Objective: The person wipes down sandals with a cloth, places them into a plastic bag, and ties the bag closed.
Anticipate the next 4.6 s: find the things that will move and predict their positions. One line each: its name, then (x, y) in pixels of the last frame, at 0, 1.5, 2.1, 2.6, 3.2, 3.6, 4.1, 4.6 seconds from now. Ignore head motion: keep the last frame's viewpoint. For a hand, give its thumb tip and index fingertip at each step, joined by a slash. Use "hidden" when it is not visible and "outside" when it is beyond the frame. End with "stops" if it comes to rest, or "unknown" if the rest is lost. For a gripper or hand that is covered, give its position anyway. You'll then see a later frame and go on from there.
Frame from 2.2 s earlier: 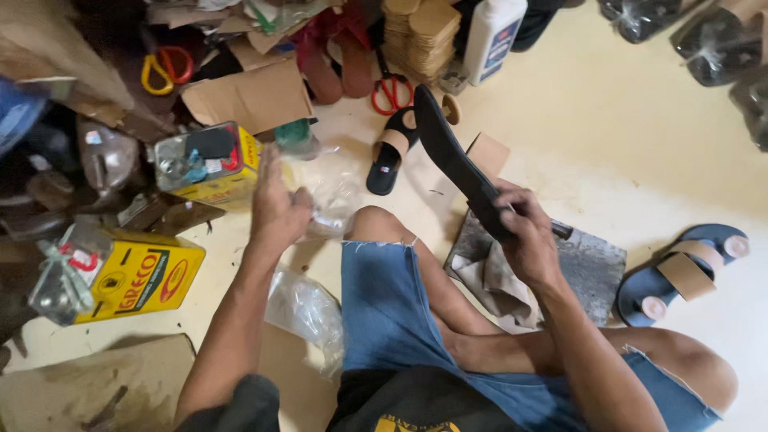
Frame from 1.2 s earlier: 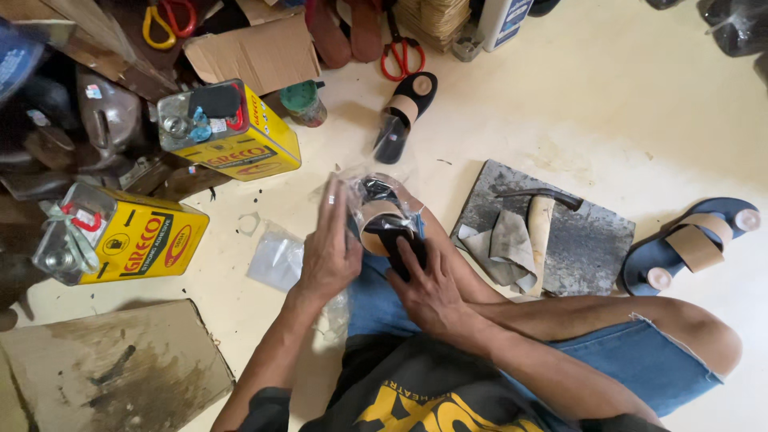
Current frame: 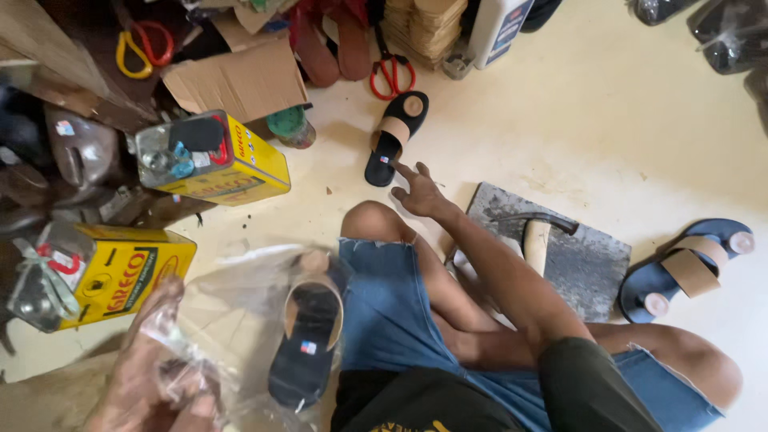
black sandal with tan strap: (307, 332) (449, 237) (446, 291) (415, 285) (400, 285) (395, 248) (398, 242) (409, 224)
black sandal with tan strap: (395, 137) (491, 328) (409, 274) (369, 276) (356, 275) (368, 225) (365, 222) (379, 210)
clear plastic bag: (270, 330) (434, 218) (420, 276) (383, 294) (373, 271) (376, 221) (367, 222) (388, 220)
left hand: (208, 379)/(183, 291) (407, 244)/(456, 186) (406, 385)/(445, 348) (295, 372)/(292, 338) (348, 313)/(347, 304) (354, 228)/(364, 229) (343, 236)/(335, 225) (332, 261)/(343, 251)
right hand: (396, 193)/(393, 163) (512, 382)/(500, 326) (399, 325)/(391, 292) (348, 388)/(339, 379) (337, 333)/(328, 316) (359, 197)/(359, 195) (367, 197)/(368, 198) (444, 223)/(453, 227)

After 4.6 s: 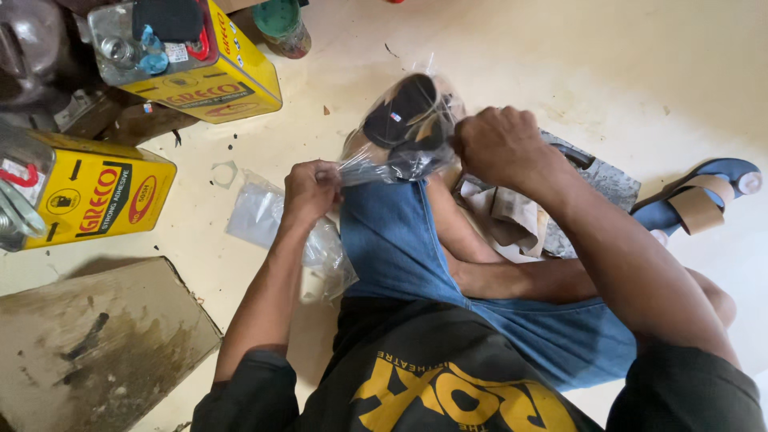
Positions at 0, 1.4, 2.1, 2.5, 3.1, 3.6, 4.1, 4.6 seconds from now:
black sandal with tan strap: (426, 138) (452, 123) (411, 178) (393, 192) (404, 193) (389, 183) (397, 176) (398, 181)
black sandal with tan strap: (396, 116) (414, 98) (372, 144) (359, 161) (357, 172) (343, 186) stops
clear plastic bag: (402, 132) (432, 112) (386, 168) (369, 184) (379, 190) (369, 188) stops
left hand: (335, 179)/(347, 169) (392, 148)/(379, 153) (323, 202)/(327, 206) (303, 221)/(305, 223) (350, 256)/(353, 262) (390, 267)/(392, 274) (407, 250)/(409, 253) (407, 259)/(410, 266)
right hand: (471, 134)/(479, 140) (368, 178)/(374, 175) (466, 169)/(455, 170) (417, 128)/(415, 133) (441, 124)/(427, 150) (417, 89)/(415, 106) (409, 272)/(408, 251) (434, 266)/(429, 267)

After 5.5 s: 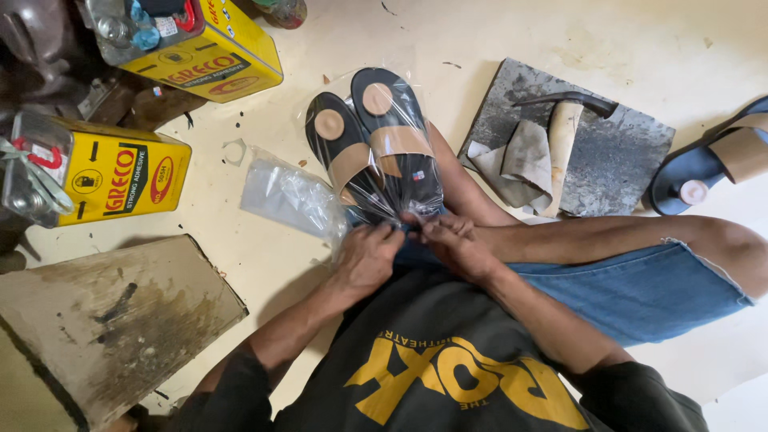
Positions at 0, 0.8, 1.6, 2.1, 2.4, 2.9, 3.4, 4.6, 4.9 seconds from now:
black sandal with tan strap: (397, 142) (405, 141) (405, 139) (401, 144) (398, 145) (415, 144) (542, 124) outside outside
black sandal with tan strap: (347, 158) (354, 159) (358, 157) (348, 159) (345, 162) (359, 161) (480, 119) outside outside
clear plastic bag: (372, 150) (381, 147) (384, 147) (376, 152) (373, 156) (388, 156) (502, 131) outside outside
left hand: (389, 235)/(394, 232) (401, 211)/(400, 216) (408, 216)/(409, 214) (387, 202)/(386, 201) (297, 143)/(312, 138) (306, 121)/(318, 120) (416, 119)/(442, 118) (495, 60)/(473, 9) (491, 64)/(471, 10)
right hand: (420, 227)/(421, 237) (403, 285)/(401, 271) (405, 228)/(419, 227) (433, 237)/(437, 238) (409, 198)/(420, 169) (420, 209)/(422, 187) (481, 197)/(482, 176) outside outside

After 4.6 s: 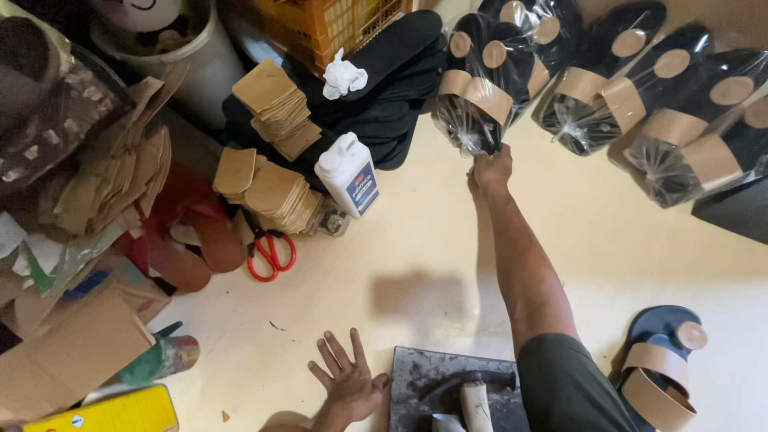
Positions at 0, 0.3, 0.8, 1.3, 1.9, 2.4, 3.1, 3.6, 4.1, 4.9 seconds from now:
black sandal with tan strap: (494, 90) (490, 97) (501, 136) hidden hidden hidden hidden hidden hidden hidden
black sandal with tan strap: (460, 82) (457, 84) (462, 124) hidden hidden hidden hidden hidden hidden hidden
clear plastic bag: (478, 90) (474, 93) (480, 136) hidden hidden hidden hidden hidden hidden hidden
left hand: (384, 376)/(351, 331) (383, 379)/(349, 332) (385, 386)/(352, 342) outside/(346, 397) outside outside outside outside outside outside
right hand: (483, 152)/(486, 145) (469, 168)/(471, 148) (530, 386)/(519, 363) outside outside/(478, 415) outside outside outside outside outside

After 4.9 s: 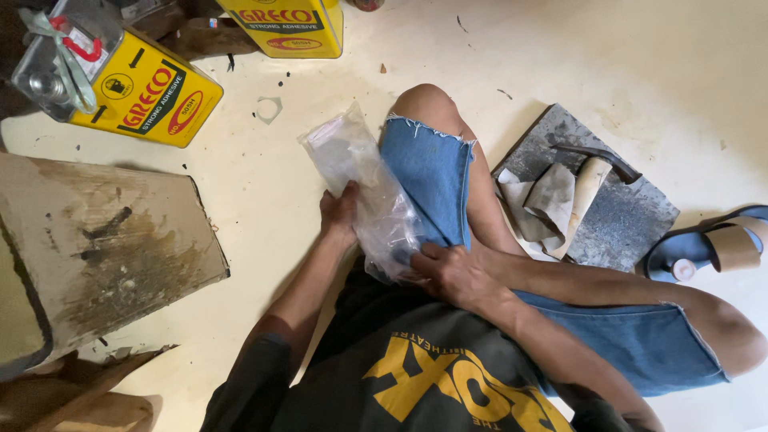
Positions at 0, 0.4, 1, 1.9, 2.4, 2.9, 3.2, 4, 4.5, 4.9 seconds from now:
pack of clear plastic bags: (364, 192) (375, 188) (362, 159) (334, 130) stops
clear plastic bag: hidden (427, 250) (456, 240) (534, 193) (499, 191) (482, 180) (492, 180) (604, 206) (505, 87) (511, 94)
black sandal with tan strap: (744, 224) (744, 224) (744, 224) (744, 224) (744, 224) (744, 224) (744, 224) (744, 224) (756, 228) (703, 162)
black sandal with tan strap: (702, 254) (702, 254) (702, 254) (702, 254) (702, 254) (702, 254) (702, 254) (702, 254) (694, 254) (683, 228)
left hand: (363, 176)/(353, 183) (357, 165)/(348, 174) (395, 212)/(392, 186) (487, 183)/(495, 144) (419, 134)/(422, 127) (404, 137)/(407, 129) (407, 119)/(403, 144) (513, 237)/(534, 231) (436, 142)/(437, 121) (444, 136)/(439, 115)
right hand: (405, 275)/(420, 272) (458, 261)/(450, 258) (509, 278)/(530, 292) (605, 193)/(604, 211) (595, 187)/(598, 188) (587, 186)/(588, 183) (589, 182)/(602, 169) (666, 222)/(685, 242) (743, 252)/(741, 241) outside

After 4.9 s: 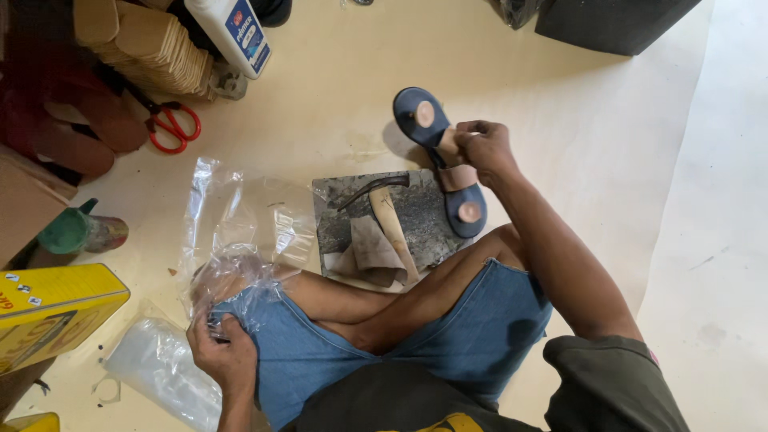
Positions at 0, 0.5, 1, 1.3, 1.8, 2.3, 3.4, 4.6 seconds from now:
clear plastic bag: (246, 240) (250, 246) (249, 260) (238, 268) (232, 290) (192, 348) stops
black sandal with tan strap: (434, 134) (526, 102) (398, 172) (389, 172) (352, 174) (225, 289) (246, 232) (238, 235)
grey wiping cloth: (366, 252) (366, 252) (366, 252) (366, 252) (366, 252) (352, 243) (276, 305) (289, 286)
left hand: (224, 317)/(207, 305) (225, 314)/(206, 298) (213, 318)/(201, 303) (227, 325)/(161, 325) (172, 369)/(171, 363) (212, 315)/(218, 293) (234, 282)/(211, 251) (216, 278)/(226, 231)
right hand: (461, 138)/(458, 135) (538, 119)/(543, 115) (432, 163)/(431, 156) (396, 224)/(404, 184) (366, 240)/(367, 207) (346, 278)/(346, 238) (266, 322)/(237, 298) (275, 329)/(279, 312)

